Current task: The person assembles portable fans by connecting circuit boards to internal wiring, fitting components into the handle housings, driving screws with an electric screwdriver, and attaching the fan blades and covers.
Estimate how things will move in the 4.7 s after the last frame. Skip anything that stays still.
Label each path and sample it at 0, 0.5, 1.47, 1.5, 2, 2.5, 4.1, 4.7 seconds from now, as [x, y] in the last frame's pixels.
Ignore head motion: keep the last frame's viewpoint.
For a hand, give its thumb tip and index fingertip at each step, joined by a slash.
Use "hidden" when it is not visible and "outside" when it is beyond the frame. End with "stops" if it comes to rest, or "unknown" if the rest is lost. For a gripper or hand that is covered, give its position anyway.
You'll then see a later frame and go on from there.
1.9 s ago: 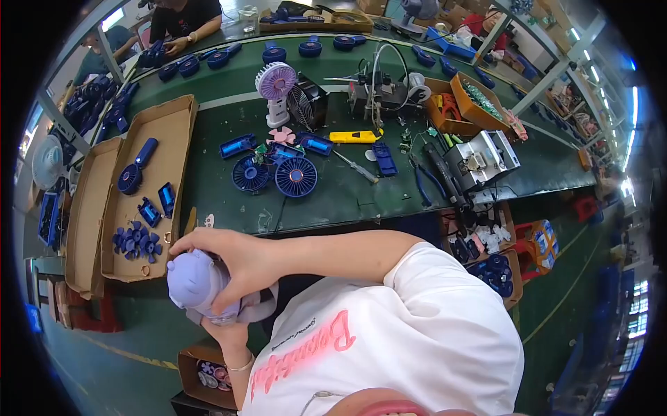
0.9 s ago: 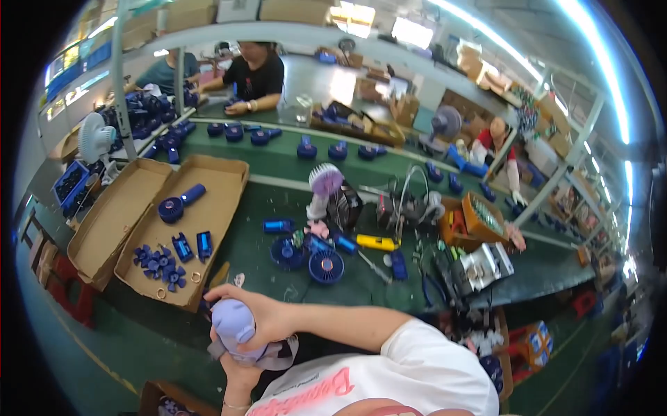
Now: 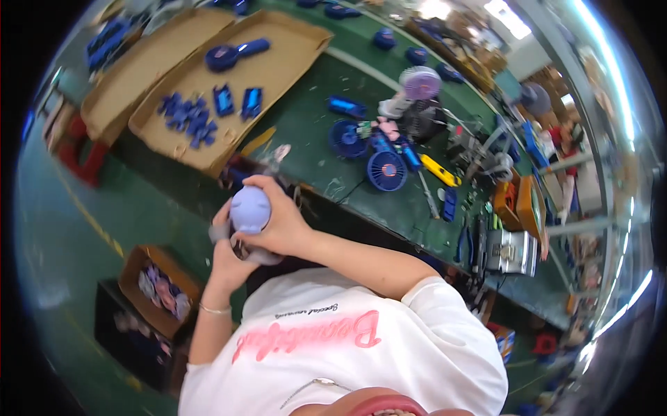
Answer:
lavender bottle with grey strap: [250, 212] [207, 235] [226, 242] [228, 240] [203, 233] [185, 264] hidden hidden
left hand: [273, 253]/[234, 201] [95, 353]/[97, 324] [178, 251]/[191, 246] [177, 247]/[189, 242] [179, 252]/[171, 234] [169, 232]/[167, 229] [233, 182]/[233, 177] [316, 208]/[324, 203]
right hand: [243, 235]/[250, 182] [234, 240]/[223, 204] [293, 160]/[292, 153] [294, 160]/[293, 153] [288, 159]/[288, 152] [293, 151]/[292, 147] [290, 165]/[288, 153] [300, 180]/[301, 170]

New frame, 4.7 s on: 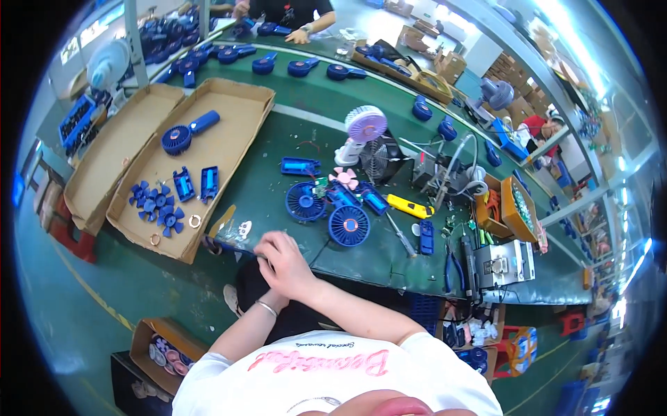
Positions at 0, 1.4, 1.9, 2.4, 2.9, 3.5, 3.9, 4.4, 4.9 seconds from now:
blue round fan head: [349, 226] [349, 226] [349, 226] [349, 226] [355, 243] [396, 277] [412, 287] [388, 279] [386, 311]
blue handle half with battery: [342, 197] [342, 197] [342, 197] [342, 197] [367, 217] [408, 288] [416, 287] [424, 285] [409, 320]
small green circuit board: [320, 190] [320, 190] [320, 190] [320, 190] [375, 223] [432, 270] [446, 270] [444, 274] [408, 303]
left hand: [297, 273]/[305, 266] [248, 240]/[250, 240] [267, 247]/[269, 260] [320, 197]/[305, 199] [370, 237]/[365, 227] [416, 276]/[419, 250] [416, 296]/[424, 260] [407, 273]/[399, 259] [405, 306]/[402, 298]
right hand: [264, 260]/[262, 252] [383, 306]/[383, 293] [389, 309]/[388, 298] [376, 316]/[375, 306] [388, 245]/[396, 217] [419, 280]/[433, 263] [435, 279]/[449, 266] [434, 281]/[446, 268] [399, 313]/[408, 295]

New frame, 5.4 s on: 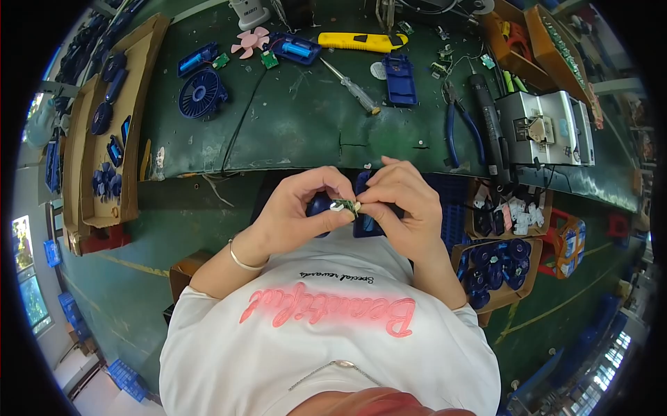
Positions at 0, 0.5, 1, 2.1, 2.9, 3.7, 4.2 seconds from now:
blue round fan head: [320, 211] [326, 228] [323, 205] [373, 142] [343, 106] [362, 102] [364, 102]
blue handle half with battery: [365, 208] [385, 233] [434, 95] hidden hidden hidden hidden
small green circuit board: [346, 206] [305, 272] [323, 160] [416, 90] [390, 58] [395, 53] [395, 51]
left hand: [349, 219]/[348, 203] [316, 269]/[319, 259] [320, 141]/[331, 149] [408, 92]/[406, 105] [376, 58]/[378, 65] [379, 52]/[379, 59] [379, 47]/[380, 53]
right hand: [361, 207]/[366, 200] [391, 225]/[384, 226] [444, 77]/[449, 62] [422, 83]/[422, 86] [396, 59]/[398, 55] [402, 55]/[404, 52] [403, 51]/[403, 46]

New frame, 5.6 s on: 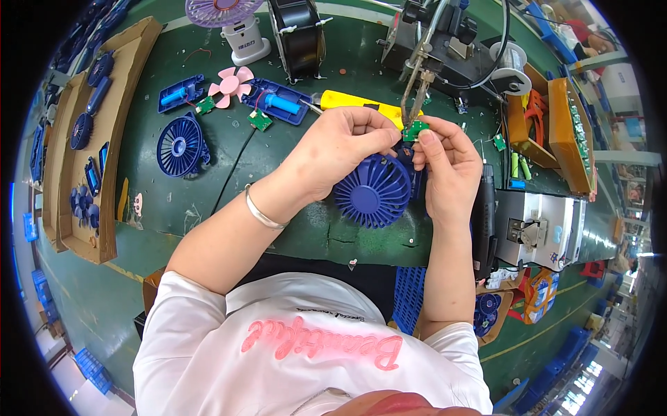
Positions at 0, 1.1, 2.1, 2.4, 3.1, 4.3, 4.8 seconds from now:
blue round fan head: [372, 190] [374, 195] [375, 196] [369, 210] [348, 239] [361, 242] [362, 248]
blue handle half with battery: hidden hidden hidden hidden [436, 187] [435, 201] [433, 203]
small green circuit board: [415, 130] [415, 126] [412, 129] [405, 140] [401, 181] [408, 183] [402, 187]
left hand: [397, 135]/[396, 137] [400, 138]/[400, 139] [397, 139]/[398, 142] [397, 153]/[394, 155] [405, 187]/[397, 185] [403, 190]/[406, 181] [398, 194]/[403, 188]
right hand: [424, 134]/[423, 120] [426, 127]/[423, 112] [425, 129]/[422, 115] [418, 139]/[416, 128] [448, 172]/[456, 161] [420, 198]/[424, 194] [412, 201]/[416, 200]

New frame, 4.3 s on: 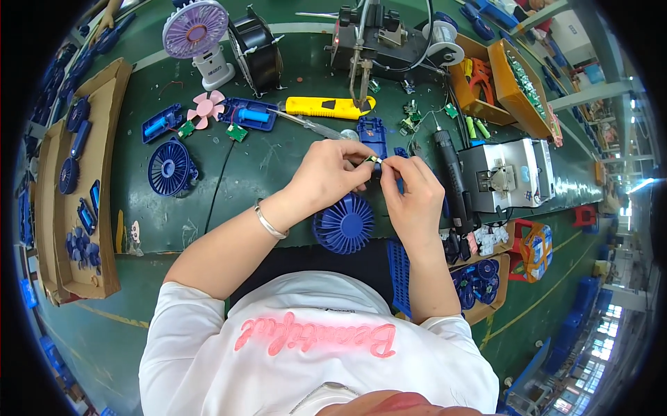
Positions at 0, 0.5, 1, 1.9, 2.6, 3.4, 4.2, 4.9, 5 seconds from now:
blue round fan head: [344, 223] [347, 228] [356, 225] [380, 221] [370, 231] [359, 238] [361, 248] stops
blue handle half with battery: [400, 170] [399, 172] [398, 175] [408, 191] [403, 216] [402, 204] [410, 228] [438, 160] [438, 160]
small green circuit board: [373, 160] [369, 165] [385, 174] [420, 178] [401, 187] [384, 184] [382, 203] [372, 188] [371, 188]
left hand: [370, 167]/[372, 161] [367, 172]/[371, 167] [380, 185]/[388, 149] [382, 197]/[384, 176] [383, 197]/[383, 190] [389, 192]/[389, 186] [380, 209]/[388, 201] [378, 175]/[381, 176] [378, 173]/[382, 178]
right hand: [386, 171]/[388, 165] [380, 174]/[383, 173] [386, 194]/[397, 169] [415, 185]/[423, 170] [394, 195]/[405, 176] [397, 190]/[399, 185] [395, 215]/[396, 208] [386, 188]/[386, 168] [382, 189]/[382, 172]

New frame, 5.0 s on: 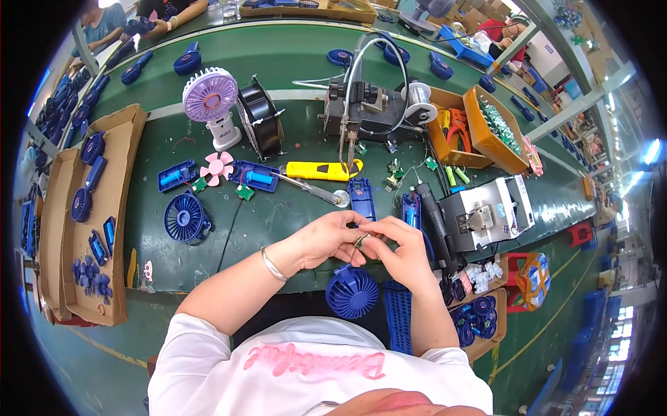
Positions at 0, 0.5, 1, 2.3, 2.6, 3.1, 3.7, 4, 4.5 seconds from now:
blue round fan head: [351, 292] [339, 241] [334, 218] [339, 216] [332, 221] [331, 236] [334, 237] stops
small green circuit board: [361, 239] [360, 194] [353, 178] [357, 173] [376, 168] [359, 177] [367, 173] stops
left hand: [366, 226]/[371, 230] [353, 204]/[354, 206] [340, 180]/[340, 180] [339, 176]/[342, 176] [332, 177]/[335, 182] [337, 197]/[337, 201] [346, 198]/[346, 200] stops
right hand: [371, 239]/[369, 225] [367, 191]/[366, 188] [357, 183]/[359, 175] [361, 179]/[366, 171] [380, 167]/[383, 166] [364, 178]/[361, 184] [352, 196]/[351, 200] [463, 141]/[462, 147] [506, 135]/[509, 130]

